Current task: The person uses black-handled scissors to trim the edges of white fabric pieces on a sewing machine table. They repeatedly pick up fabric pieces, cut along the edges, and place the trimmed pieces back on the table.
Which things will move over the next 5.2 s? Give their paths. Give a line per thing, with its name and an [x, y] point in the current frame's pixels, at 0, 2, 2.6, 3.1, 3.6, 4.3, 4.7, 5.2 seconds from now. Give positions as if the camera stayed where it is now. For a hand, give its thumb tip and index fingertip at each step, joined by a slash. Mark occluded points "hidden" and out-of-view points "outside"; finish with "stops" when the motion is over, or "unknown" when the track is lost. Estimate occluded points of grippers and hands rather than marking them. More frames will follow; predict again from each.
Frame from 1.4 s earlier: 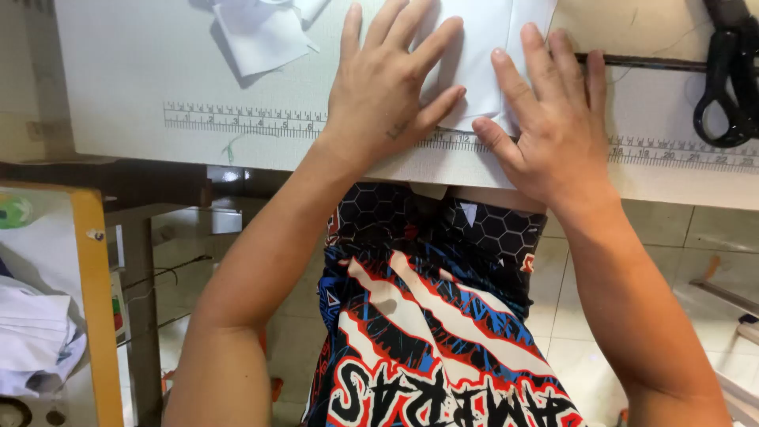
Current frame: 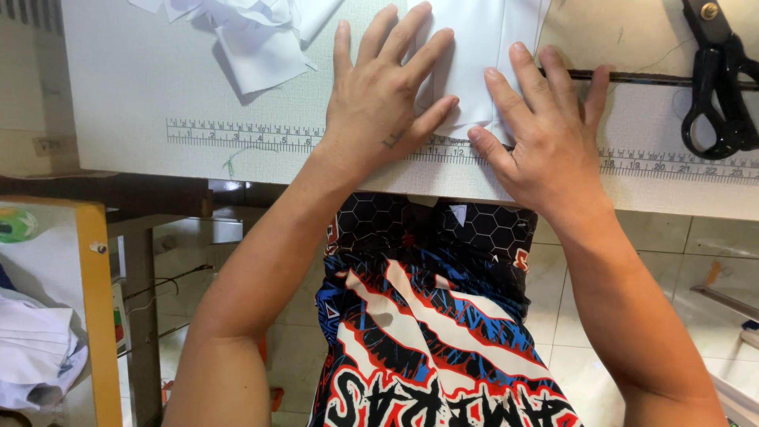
black-handled scissors: [715, 53] [715, 53] [715, 53] [708, 47] [519, 182] [465, 135] stops
white fabric piece with stitched seams: [477, 65] outside outside outside outside outside stops
right hand: [470, 134]/[490, 75] outside outside [700, 120]/[717, 114] [577, 241]/[535, 230] [515, 190]/[469, 186] [503, 181]/[464, 179] [502, 187]/[463, 184]

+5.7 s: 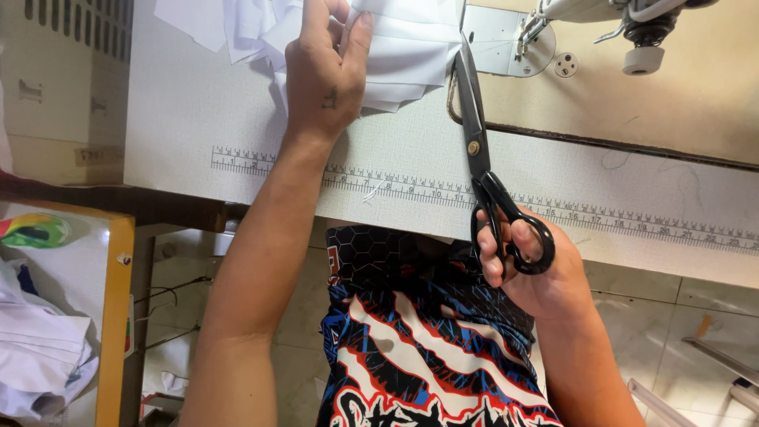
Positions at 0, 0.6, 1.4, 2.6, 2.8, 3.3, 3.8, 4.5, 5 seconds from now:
black-handled scissors: [482, 174] [479, 166] [480, 170] [698, 176] [697, 159] [725, 129] [610, 319] [558, 310] [564, 309]
white fabric piece with stitched seams: [401, 53] [403, 51] [388, 50] [509, 140] [505, 140] [509, 181] [482, 154] [482, 161] [484, 162]
left hand: [365, 17]/[349, 28] [365, 15]/[350, 29] [375, 14]/[359, 22] [521, 129]/[512, 56] [525, 129]/[504, 38] [512, 178]/[528, 104] [503, 198]/[510, 149] [498, 209]/[508, 149] [498, 213]/[508, 149]
right hand: [517, 225]/[482, 220] [512, 215]/[478, 210] [511, 235]/[484, 221] [676, 235]/[679, 225] [674, 227]/[696, 205] [699, 196]/[723, 180] [672, 410]/[611, 369] [573, 370]/[545, 353] [562, 363]/[555, 355]

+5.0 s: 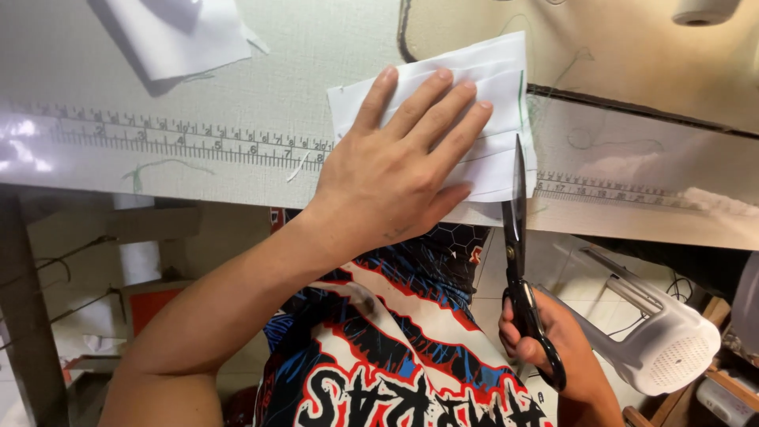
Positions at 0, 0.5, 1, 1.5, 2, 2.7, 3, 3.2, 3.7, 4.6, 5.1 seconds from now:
black-handled scissors: [517, 273] [518, 271] [514, 254] [514, 254] [510, 238] [507, 238] [508, 237] [508, 236] [510, 237] [493, 295] [484, 283]
white fabric piece with stitched seams: [451, 122] [441, 124] [441, 129] [440, 129] [437, 139] [435, 145] [432, 154] [433, 156] [382, 126] [415, 116] [409, 116]
left hand: [464, 187]/[484, 108] [462, 188]/[483, 109] [458, 194]/[484, 112] [457, 194]/[484, 113] [455, 200]/[482, 121] [448, 206]/[476, 136] [446, 214]/[476, 150] [446, 217]/[477, 153] [412, 185]/[425, 161] [392, 192]/[408, 164] [391, 191]/[404, 167]
right hand: [520, 345]/[508, 324] [508, 335]/[517, 331] [520, 328]/[503, 310] [504, 318]/[511, 316] [510, 309]/[501, 299] [504, 308]/[499, 299] [506, 307]/[497, 298] [496, 302]/[500, 299] [502, 302]/[503, 300] [519, 375]/[491, 343] [486, 351]/[480, 331]

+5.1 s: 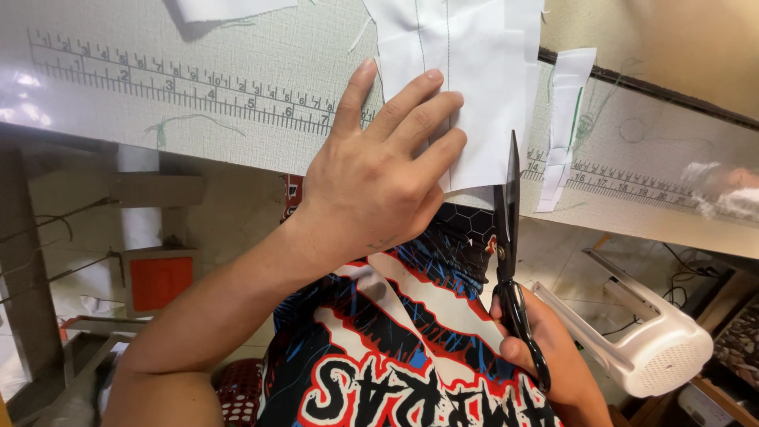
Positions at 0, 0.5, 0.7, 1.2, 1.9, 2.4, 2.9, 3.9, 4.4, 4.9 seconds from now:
black-handled scissors: [508, 273] [507, 271] [506, 270] [502, 257] [502, 239] [500, 229] [502, 221] [497, 218] [529, 254] [504, 281]
white fabric piece with stitched seams: [460, 85] [460, 85] [459, 84] [457, 87] [451, 91] [446, 91] [448, 93] [451, 108] [430, 94] [435, 100]
left hand: [430, 167]/[448, 142] [430, 168]/[449, 142] [430, 168]/[448, 142] [429, 166]/[445, 144] [432, 165]/[445, 143] [428, 161]/[440, 149] [426, 164]/[442, 152] [428, 180]/[440, 170] [423, 147]/[433, 146] [418, 137]/[434, 128]
right hand: [508, 342]/[497, 322] [497, 337]/[503, 328] [491, 334]/[503, 331] [506, 330]/[490, 312] [498, 316]/[484, 299] [485, 302]/[484, 293] [494, 300]/[484, 285] [478, 284]/[484, 291] [535, 336]/[506, 310] [521, 358]/[493, 325]

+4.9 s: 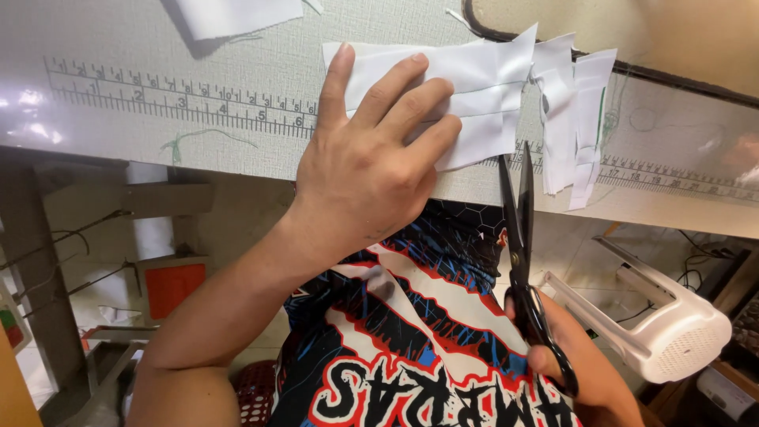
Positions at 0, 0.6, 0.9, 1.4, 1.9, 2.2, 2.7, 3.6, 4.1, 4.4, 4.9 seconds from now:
black-handled scissors: [519, 275] [508, 262] [505, 254] [504, 241] [502, 233] [500, 233] [502, 225] [520, 260] [509, 280] [499, 268] [498, 264]
white fabric piece with stitched seams: [445, 101] [439, 104] [437, 103] [433, 106] [430, 108] [426, 106] [421, 107] [413, 97] stops
left hand: [429, 139]/[445, 129] [427, 142]/[441, 130] [427, 140]/[442, 130] [430, 138]/[438, 133] [431, 143]/[440, 135] [430, 139]/[439, 134] [430, 141]/[436, 136] [415, 134]/[429, 135] [422, 134]/[431, 115] stops
right hand: [540, 352]/[510, 320] [511, 336]/[498, 314] [494, 321]/[500, 313] [505, 316]/[495, 303] [491, 305]/[492, 295] [484, 301]/[494, 301] [494, 300]/[492, 289] [534, 338]/[511, 316] [529, 357]/[506, 329] [509, 340]/[499, 323] [502, 336]/[504, 326]

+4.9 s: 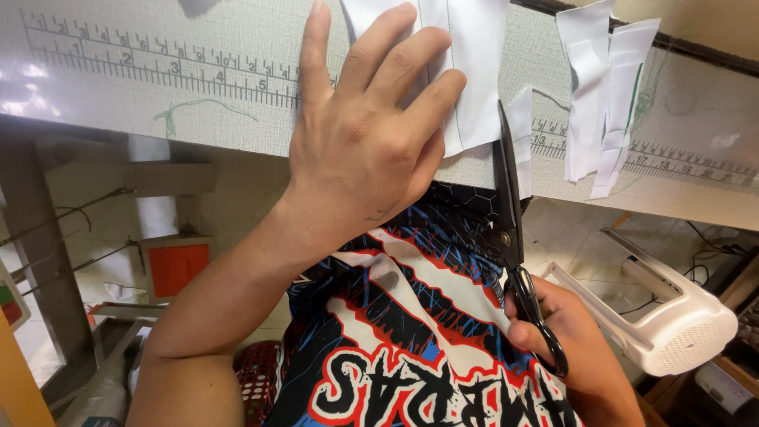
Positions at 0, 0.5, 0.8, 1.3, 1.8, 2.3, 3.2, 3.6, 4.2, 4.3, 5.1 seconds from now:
black-handled scissors: [511, 254] [509, 246] [509, 244] [509, 233] [508, 222] [506, 215] [509, 190] [510, 177] [510, 168] [508, 169] [703, 245]
white fabric piece with stitched seams: [436, 65] [434, 65] [437, 64] [440, 65] [440, 64] [438, 64] [438, 72] [438, 73] [437, 74] [435, 76] [404, 47]
left hand: [439, 111]/[450, 84] [440, 108]/[448, 86] [438, 114]/[449, 82] [433, 112]/[446, 82] [432, 119]/[445, 84] [433, 114]/[443, 88] [436, 118]/[444, 96] [434, 114]/[441, 101] [433, 125]/[441, 103] [430, 126]/[441, 102] [618, 162]/[629, 159]
right hand: [514, 328]/[514, 317] [512, 322]/[504, 308] [502, 314]/[511, 313] [508, 311]/[502, 299] [501, 306]/[500, 294] [494, 295]/[498, 289] [489, 269]/[502, 272] [494, 261]/[500, 257] [488, 250]/[507, 259] [491, 250]/[508, 258] [660, 319]/[627, 288]

